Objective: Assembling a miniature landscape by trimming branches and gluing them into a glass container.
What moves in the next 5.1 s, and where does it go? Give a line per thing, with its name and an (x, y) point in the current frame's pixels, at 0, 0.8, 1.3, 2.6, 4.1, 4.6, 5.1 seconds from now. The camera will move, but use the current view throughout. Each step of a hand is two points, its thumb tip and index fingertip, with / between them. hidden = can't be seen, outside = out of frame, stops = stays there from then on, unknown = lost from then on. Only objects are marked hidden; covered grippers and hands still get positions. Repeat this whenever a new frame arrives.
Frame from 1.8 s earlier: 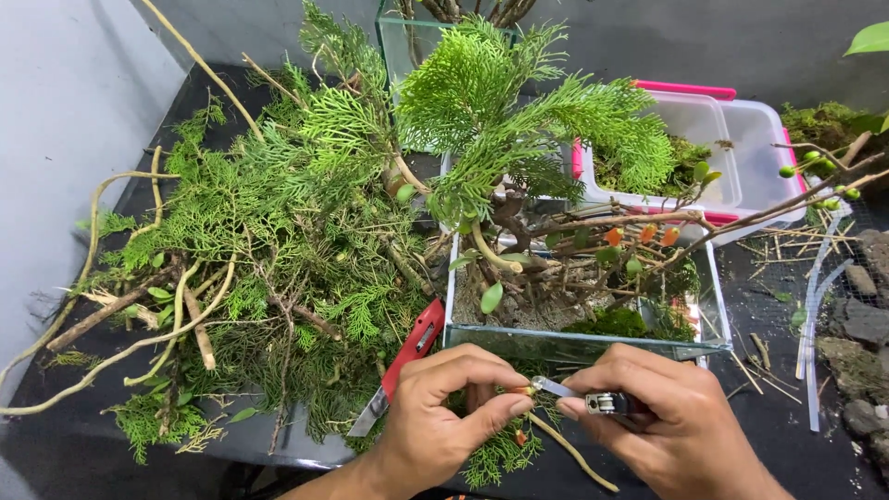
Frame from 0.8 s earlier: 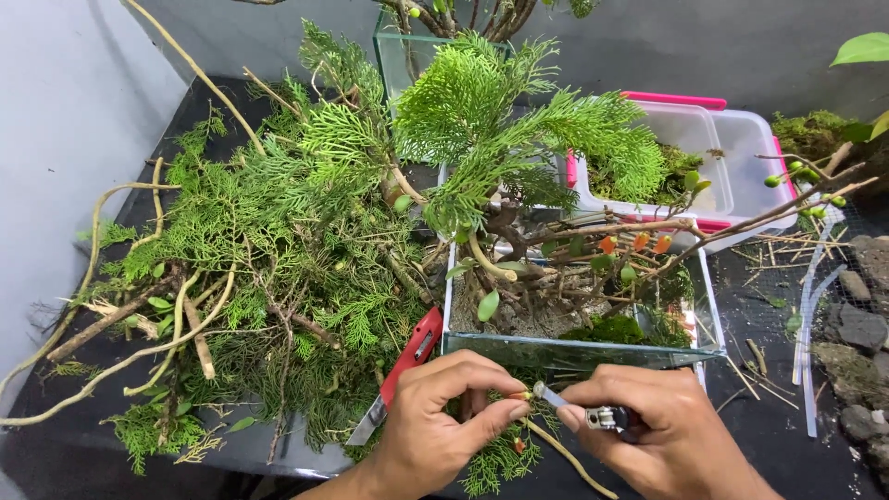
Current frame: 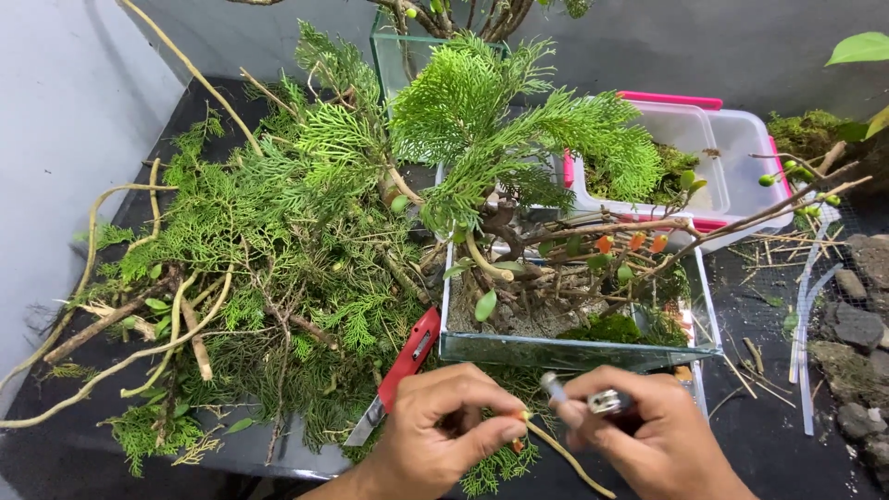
red lighter: (608, 403) (609, 403) (549, 417) (519, 416) (548, 418) stops
translucent glue stick: (557, 392) (563, 389) (514, 387) (466, 443) stops
black-handled scissors: hidden hidden (634, 417) (634, 417) (633, 436) (572, 423) (570, 424)
small orange flower bud: (524, 414) (535, 446) (464, 456) (438, 412) (501, 383) stops
left hand: (522, 426)/(522, 409) (537, 450)/(533, 439) (463, 464)/(468, 450) (441, 422)/(440, 408) (493, 389)/(499, 385) (490, 392)/(508, 387) (492, 394)/(507, 382)
right hand: (566, 413)/(561, 414) (560, 384)/(570, 383) (515, 415)/(517, 397) (516, 434)/(520, 399) (646, 464)/(656, 437) (580, 467)/(606, 428) (584, 463)/(610, 427)

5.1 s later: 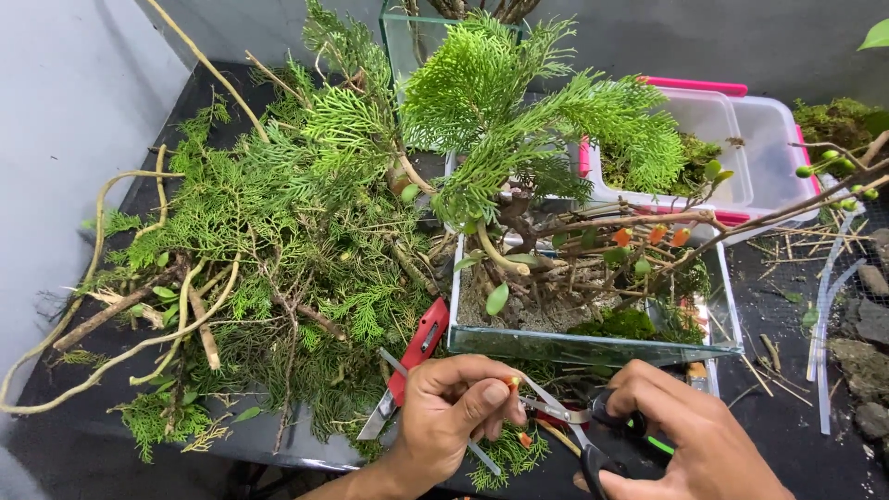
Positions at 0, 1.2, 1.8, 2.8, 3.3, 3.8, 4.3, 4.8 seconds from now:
black-handled scissors: (581, 421) (582, 417) (632, 316) (641, 286) stops
small orange flower bud: (513, 381) (516, 375) (576, 266) (598, 237) stops
left hand: (501, 389)/(517, 377) (506, 384)/(528, 366) (487, 391)/(506, 366) (474, 397)/(491, 371) stops
right hand: (594, 459)/(621, 424) (603, 456)/(629, 430) (644, 373)/(687, 353) (638, 327)/(726, 354) (637, 325)/(726, 352) stops

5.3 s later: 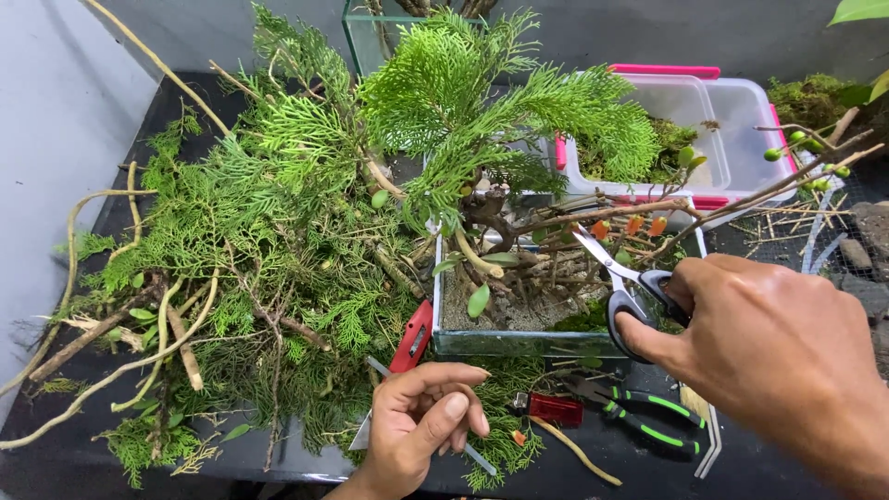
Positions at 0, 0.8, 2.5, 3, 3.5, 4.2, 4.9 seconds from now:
black-handled scissors: (620, 274) (618, 273) (700, 455) (643, 444) (636, 428) (622, 371) (619, 370)
left hand: (461, 399)/(484, 374) (460, 398)/(481, 373) (398, 455)/(460, 427) unknown
right hand: (619, 316)/(708, 330) (615, 320)/(708, 328) (709, 485)/(764, 467) (659, 480)/(699, 464) (649, 468)/(679, 448) (646, 396)/(673, 386) (578, 411)/(586, 386)

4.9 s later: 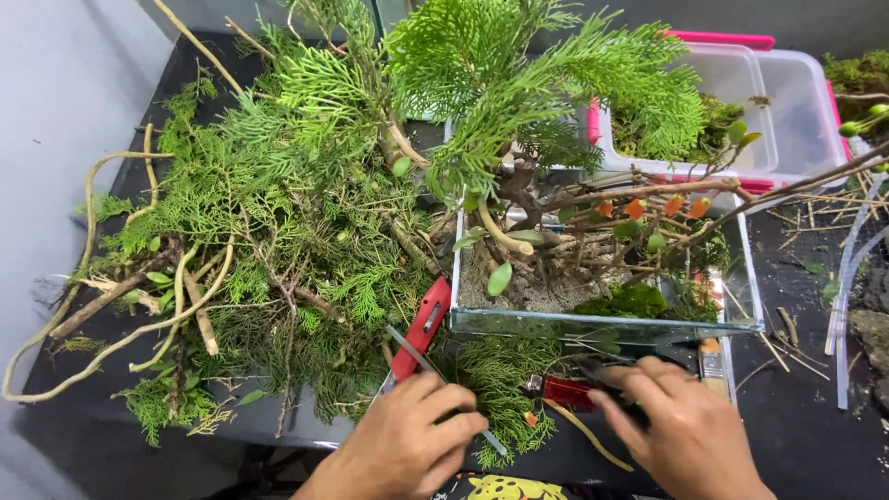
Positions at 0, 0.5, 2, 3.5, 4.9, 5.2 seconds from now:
sprig of orange flowers: (702, 285) (702, 285) (702, 285) hidden (841, 391) (755, 299)
left hand: (467, 436)/(480, 420) (524, 427)/(527, 398) (490, 407)/(491, 363) (498, 396)/(492, 382) (504, 410)/(505, 391) (512, 431)/(512, 398)
right hand: (594, 399)/(603, 374) (554, 401)/(565, 373) (558, 398)/(573, 369) (736, 275)/(732, 295) (863, 346)/(832, 357) (778, 279)/(776, 282)

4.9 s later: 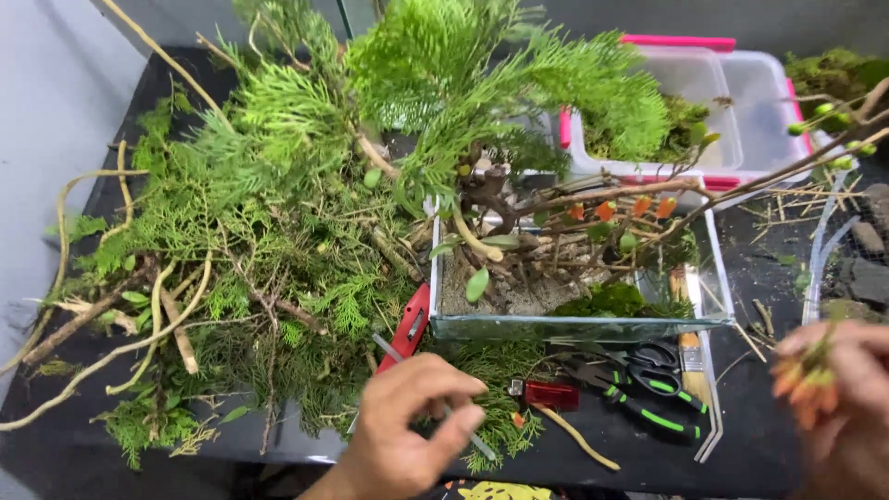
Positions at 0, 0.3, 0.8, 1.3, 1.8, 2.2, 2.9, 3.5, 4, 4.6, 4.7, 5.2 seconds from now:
small orange flower bud: (517, 419) (517, 419) (517, 419) (537, 410) (556, 400) (548, 403) (531, 427) (509, 409) (497, 396) (511, 389) (506, 398) (514, 423)
sprig of orange flowers: (808, 378) (728, 292) (672, 286) stops
left hand: (482, 413)/(483, 395) (494, 434)/(494, 401) (488, 414)/(486, 403) (467, 425)/(462, 414) (468, 435)/(463, 423) (481, 448)/(484, 421) (529, 440)/(535, 419) (504, 417)/(502, 411) (487, 408)/(487, 402) (505, 415)/(504, 374) (505, 419)/(502, 367) (498, 418)/(486, 383)
right hand: (828, 333)/(800, 345) (748, 272)/(748, 274) (663, 404)/(658, 390) (511, 428)/(519, 414) (565, 420)/(567, 407) (560, 417)/(560, 407) (534, 440)/(531, 431) (595, 401)/(608, 365) (616, 407)/(625, 378) (527, 420)/(514, 394) (524, 420)/(509, 394) (539, 415)/(534, 403)

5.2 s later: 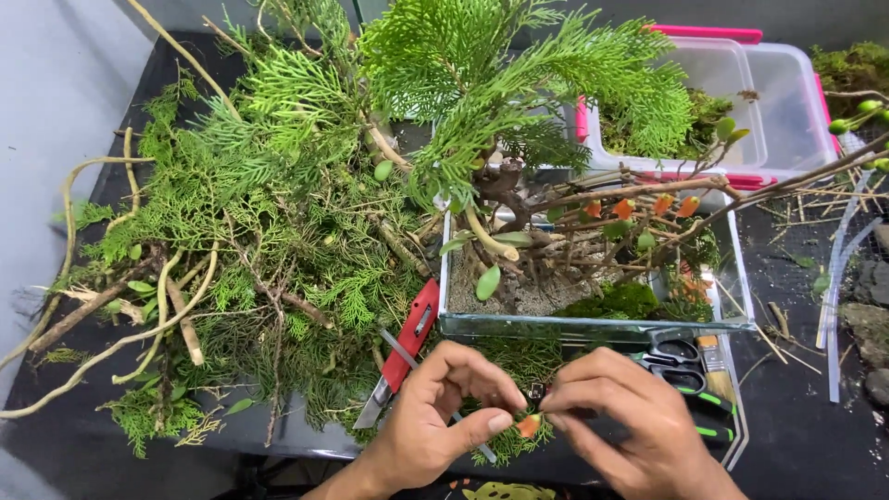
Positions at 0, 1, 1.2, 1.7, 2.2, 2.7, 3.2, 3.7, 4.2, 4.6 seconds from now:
black-handled scissors: (653, 358) (653, 358) (653, 358) (653, 358) (655, 357) (695, 442) (590, 417) (583, 411) (582, 411) (646, 393)
small orange flower bud: (528, 425) (544, 413) (527, 412) (521, 397) (521, 389) (515, 389) (517, 394) (518, 394) (520, 398) (495, 405)
left hand: (508, 417)/(496, 380) (531, 444)/(516, 396) (543, 428)/(538, 400) (532, 406)/(536, 390) (529, 398)/(536, 384) (516, 398)/(530, 383) (522, 403)/(535, 389) (523, 401)/(533, 388) (523, 405)/(535, 392) (501, 416)/(508, 399)
right hand: (551, 415)/(546, 403) (565, 409)/(561, 397) (551, 411)/(545, 396) (681, 396)/(686, 364) (684, 382)/(681, 352) (713, 466)/(704, 424) (611, 452)/(615, 398) (606, 442)/(607, 403) (609, 441)/(611, 403) (670, 432)/(676, 389)

